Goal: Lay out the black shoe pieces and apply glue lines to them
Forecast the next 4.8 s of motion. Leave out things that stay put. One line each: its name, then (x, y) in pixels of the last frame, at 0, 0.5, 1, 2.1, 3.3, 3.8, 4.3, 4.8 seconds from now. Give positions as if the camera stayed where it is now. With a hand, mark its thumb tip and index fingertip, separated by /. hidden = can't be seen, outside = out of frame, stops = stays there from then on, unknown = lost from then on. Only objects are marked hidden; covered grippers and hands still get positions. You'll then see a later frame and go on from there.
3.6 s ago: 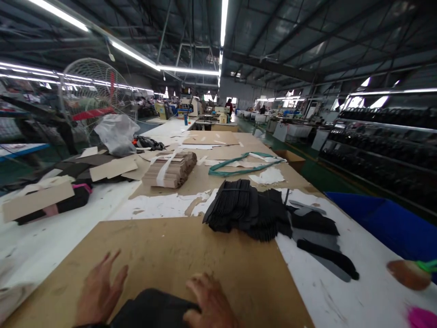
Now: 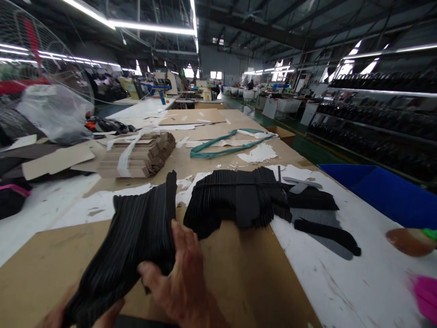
thick stack of black shoe pieces: (130, 244) (146, 240) hidden (151, 232) (149, 235) (151, 242) (160, 234) (158, 234)
thin pile of black shoe pieces: (140, 323) (140, 323) (140, 323) (140, 323) (140, 323) (140, 323) (140, 323) outside
right hand: (148, 273)/(174, 225) (151, 272)/(175, 229) (191, 252)/(196, 229) (249, 211)/(263, 204) (172, 246)/(176, 238) (166, 274)/(175, 239) (177, 262)/(193, 236) outside

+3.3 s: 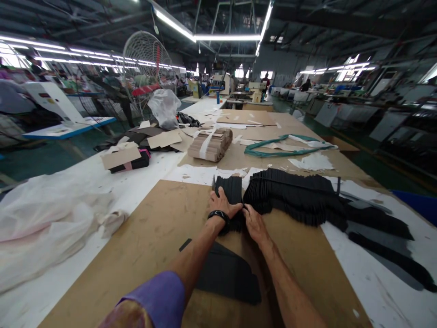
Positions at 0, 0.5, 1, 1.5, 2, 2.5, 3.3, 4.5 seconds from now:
thin pile of black shoe pieces: (222, 272) (222, 272) (222, 272) (214, 266) (212, 271) (213, 269) (210, 262) (211, 265)
left hand: (242, 204)/(221, 188) (228, 229)/(217, 199) (226, 223)/(217, 201) (193, 282)/(194, 252) (200, 295)/(204, 295) (201, 281)/(205, 278) (202, 285)/(204, 288) (196, 274)/(217, 259)
right hand: (244, 207)/(243, 204) (238, 223)/(242, 205) (245, 219)/(253, 208) (242, 284)/(241, 259) (240, 291)/(242, 300) (236, 276)/(237, 264) (236, 267)/(234, 258) (235, 275)/(231, 270)

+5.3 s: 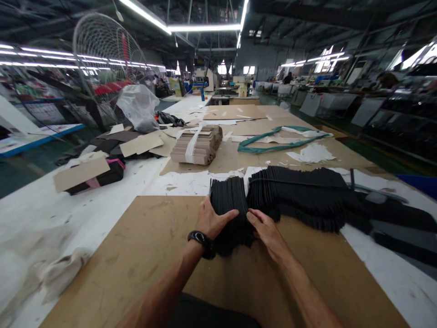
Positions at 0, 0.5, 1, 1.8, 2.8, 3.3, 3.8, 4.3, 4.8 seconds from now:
thick stack of black shoe pieces: (231, 210) (225, 214) (228, 216) (225, 216) stops
left hand: (235, 210)/(209, 195) (237, 204)/(213, 182) (241, 203)/(217, 182) (238, 205)/(214, 182) (237, 206)/(213, 183) unknown
right hand: (248, 212)/(244, 210) (244, 214)/(241, 211) (246, 218)/(241, 210) (242, 220)/(239, 210) (242, 222)/(239, 213) (248, 222)/(240, 208) (241, 226)/(240, 213) (251, 223)/(240, 213) (245, 224)/(240, 217)

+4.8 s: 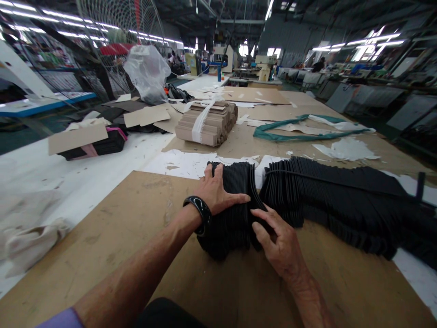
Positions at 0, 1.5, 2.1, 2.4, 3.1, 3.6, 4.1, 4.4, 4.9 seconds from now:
right hand: (257, 224)/(251, 213) (250, 225)/(251, 212) (250, 224)/(250, 210) (252, 223)/(250, 203) (248, 224)/(247, 212) (252, 225)/(249, 213) (253, 224)/(249, 211) (258, 222)/(255, 199) (244, 225)/(247, 212)

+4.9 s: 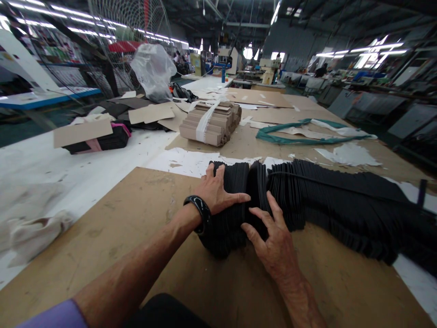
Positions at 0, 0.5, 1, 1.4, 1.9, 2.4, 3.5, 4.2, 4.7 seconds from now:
right hand: (247, 224)/(250, 211) (255, 222)/(252, 207) (245, 225)/(250, 208) (245, 223)/(251, 207) (247, 221)/(253, 204) (256, 219)/(256, 197) (245, 221)/(251, 206) (247, 222)/(252, 203) (253, 222)/(247, 211)

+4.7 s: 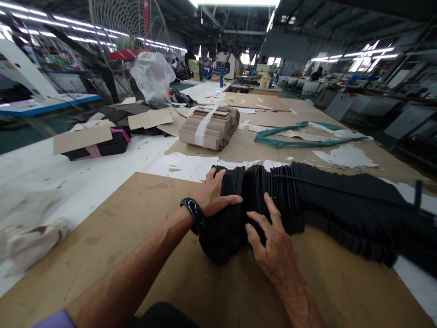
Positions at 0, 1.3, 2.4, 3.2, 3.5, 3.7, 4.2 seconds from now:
small batch of black shoe pieces: (257, 201) (257, 202) (256, 202) (256, 202) (257, 203) (258, 201) (289, 249)
left hand: (242, 199)/(224, 171) (241, 200)/(223, 171) (242, 199)/(224, 171) (241, 202)/(226, 173) (246, 209)/(230, 173) (249, 211)/(229, 174) (243, 206)/(230, 172)
right hand: (253, 227)/(247, 215) (241, 226)/(246, 213) (240, 228)/(244, 213) (249, 225)/(260, 200) (241, 226)/(262, 199) (248, 218)/(270, 197) (309, 262)/(315, 233)

